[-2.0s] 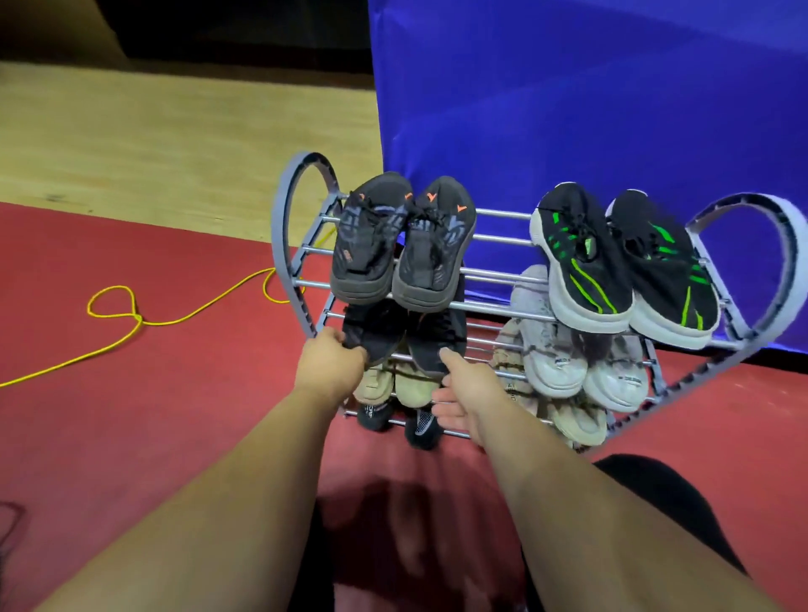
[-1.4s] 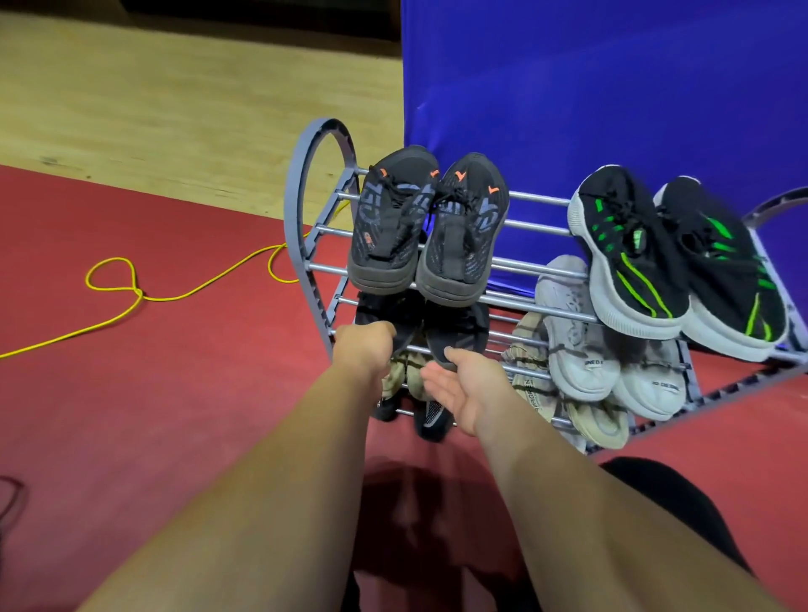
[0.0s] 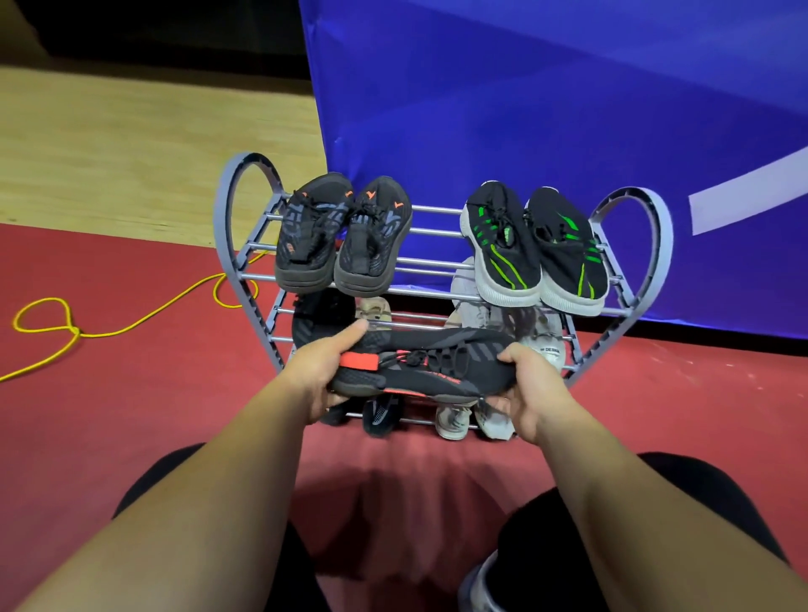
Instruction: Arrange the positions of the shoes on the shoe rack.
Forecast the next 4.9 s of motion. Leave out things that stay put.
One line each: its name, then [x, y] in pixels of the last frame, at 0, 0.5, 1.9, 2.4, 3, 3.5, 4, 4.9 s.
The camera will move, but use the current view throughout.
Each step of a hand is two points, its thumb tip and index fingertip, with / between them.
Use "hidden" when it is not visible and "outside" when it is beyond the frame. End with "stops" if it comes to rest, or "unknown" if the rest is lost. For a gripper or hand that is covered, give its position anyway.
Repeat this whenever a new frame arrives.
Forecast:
black shoe with red heel strap: [423, 363] [409, 404] [382, 323] [384, 323] [385, 316] stops
black shoe with red heel strap: [322, 315] [322, 315] [319, 316] [284, 322] [324, 395] [333, 380] [351, 389] [316, 322]
left hand: [373, 330]/[376, 344] [367, 466]/[380, 454] [312, 343]/[316, 337] [261, 360]/[270, 344] [217, 394]/[209, 381] [238, 370]/[239, 366] [280, 351]/[292, 346] [294, 305]/[305, 317]
right hand: [497, 359]/[487, 351] [485, 317]/[448, 337] [388, 337]/[387, 334] [412, 333]/[403, 332] [411, 334]/[398, 351] [409, 335]/[400, 344] [392, 401]/[379, 400] [330, 336]/[326, 336]

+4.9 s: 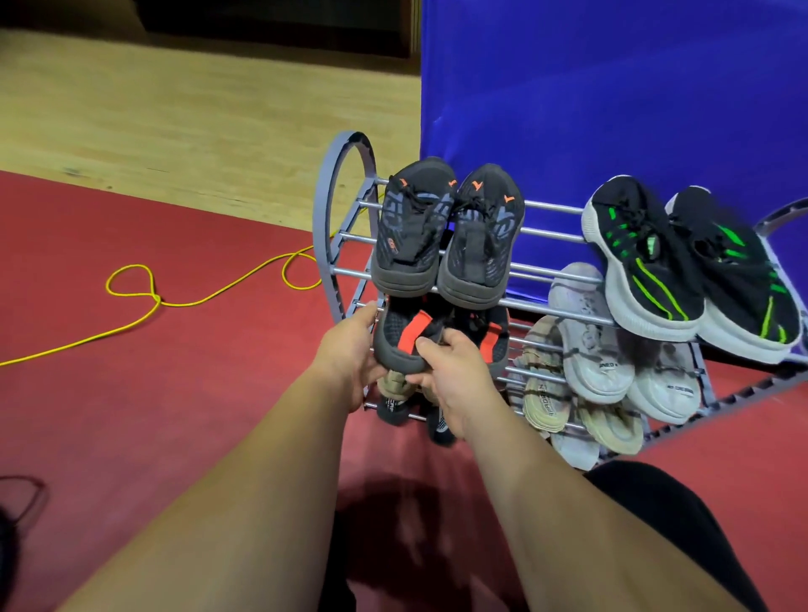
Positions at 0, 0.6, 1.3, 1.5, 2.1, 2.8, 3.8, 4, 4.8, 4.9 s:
black shoe with red heel strap: [481, 331] [481, 331] [481, 331] [476, 325] [458, 329] stops
black shoe with red heel strap: [412, 331] [399, 319] [391, 317] [394, 313] [401, 317] stops
left hand: [386, 308]/[397, 322] [393, 330]/[378, 334] [412, 342]/[372, 329] [419, 343]/[374, 324] [424, 350]/[383, 329] [421, 345]/[388, 322] [370, 356]/[359, 331] [375, 380]/[378, 372] [392, 341]/[391, 340] [391, 340]/[390, 342]
right hand: [420, 345]/[415, 344] [403, 334]/[406, 333] [424, 336]/[410, 321] [470, 331]/[484, 340] [424, 351]/[484, 331] [421, 345]/[461, 321] [479, 354]/[478, 345] [464, 372]/[458, 371] [454, 342]/[458, 335] [455, 344]/[458, 338]

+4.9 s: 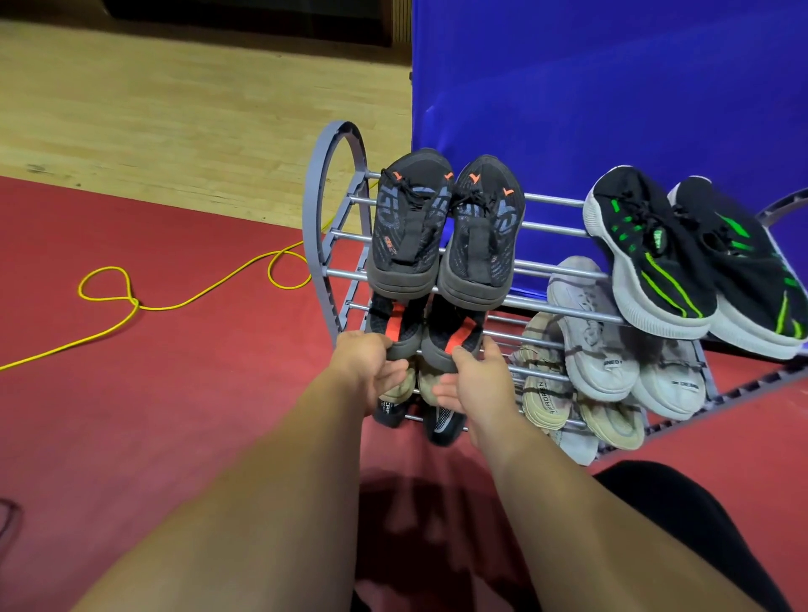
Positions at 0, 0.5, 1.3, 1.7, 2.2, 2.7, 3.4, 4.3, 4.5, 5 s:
black shoe with red heel strap: [453, 332] [454, 329] [453, 311] stops
beige sneaker with pink and grey stripes: [612, 421] [612, 421] [612, 421] [612, 421] [612, 421] [612, 421] [619, 424] [760, 516] [788, 531] [758, 541]
left hand: [388, 343]/[387, 344] [395, 337]/[396, 354] [552, 452]/[542, 460] [562, 432]/[553, 430] [554, 412]/[547, 412] [552, 413]/[535, 397] [572, 429]/[553, 413] [624, 457]/[620, 458] [634, 466]/[637, 464] [639, 468]/[622, 464]
right hand: [456, 346]/[459, 339] [464, 348]/[471, 344] [686, 468]/[691, 490] [651, 448]/[652, 455] [643, 443]/[631, 446] [627, 441]/[626, 444] [617, 438]/[611, 432] outside/[781, 538] outside outside

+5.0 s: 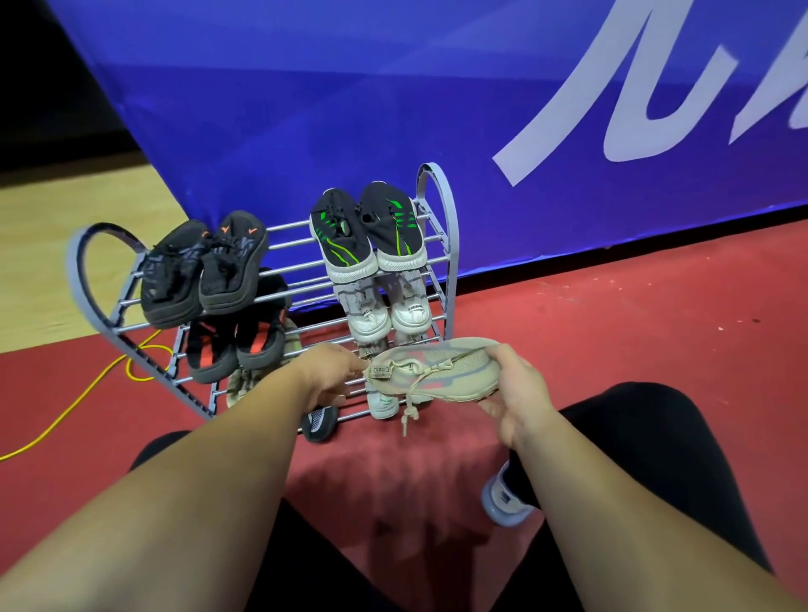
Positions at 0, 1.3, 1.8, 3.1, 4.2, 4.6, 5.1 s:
beige sneaker with pink and grey stripes: [436, 371] [414, 371] [418, 356] [414, 357] stops
left hand: [367, 364]/[364, 367] [416, 384]/[426, 394] [376, 365]/[383, 381] [379, 369]/[382, 375] [374, 370]/[377, 377] [298, 388]/[303, 395] [290, 390]/[294, 386]
right hand: [482, 350]/[476, 350] [419, 388]/[426, 378] [421, 355]/[429, 348] [411, 355]/[423, 352] [421, 363]/[420, 368] [330, 395]/[326, 404] [325, 386]/[321, 403]

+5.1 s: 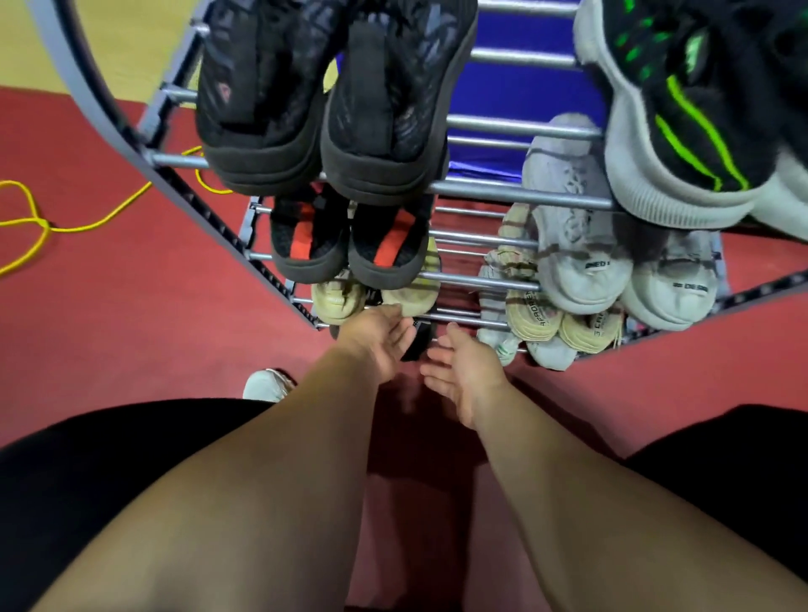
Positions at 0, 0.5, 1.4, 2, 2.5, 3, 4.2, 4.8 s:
cream sneaker with lime accent: [413, 284] [429, 315] [556, 409] [542, 353] [469, 411] [383, 374] [353, 297] [405, 305]
cream sneaker with lime accent: [337, 298] [337, 298] [337, 298] [337, 298] [337, 298] [337, 298] [305, 304] [332, 297]
left hand: [400, 313]/[408, 311] [411, 338]/[425, 342] [394, 504]/[471, 423] [425, 373]/[445, 355] [406, 392]/[418, 380] [388, 417]/[398, 430] [280, 345]/[270, 331] [320, 311]/[318, 299]
right hand: [451, 328]/[435, 343] [519, 316]/[493, 337] outside/[785, 337] outside/[748, 376] [532, 501]/[508, 462] [383, 412]/[386, 397] [338, 296]/[329, 300] [408, 325]/[403, 326]

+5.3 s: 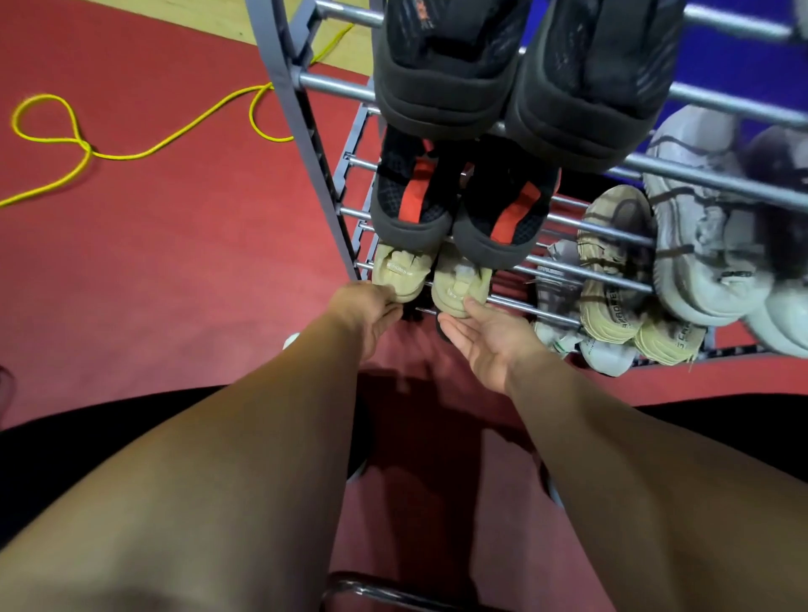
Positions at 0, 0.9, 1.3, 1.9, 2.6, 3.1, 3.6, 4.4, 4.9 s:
cream sneaker with lime accent: [461, 280] [459, 275] [460, 277] [460, 276] [464, 256] stops
cream sneaker with lime accent: [401, 270] [406, 265] [407, 265] [407, 263] [416, 261] stops
left hand: [394, 292]/[395, 291] [398, 283]/[398, 283] [401, 283]/[401, 282] [401, 278]/[402, 278] [450, 290]/[447, 299] [733, 421]/[676, 418] outside [599, 391]/[585, 369] [550, 373]/[557, 343]
right hand: [460, 301]/[451, 302] [455, 288]/[445, 296] [456, 285]/[450, 293] [455, 283]/[448, 292] [504, 311]/[494, 320] outside outside [660, 404]/[645, 410] [626, 367]/[624, 369]

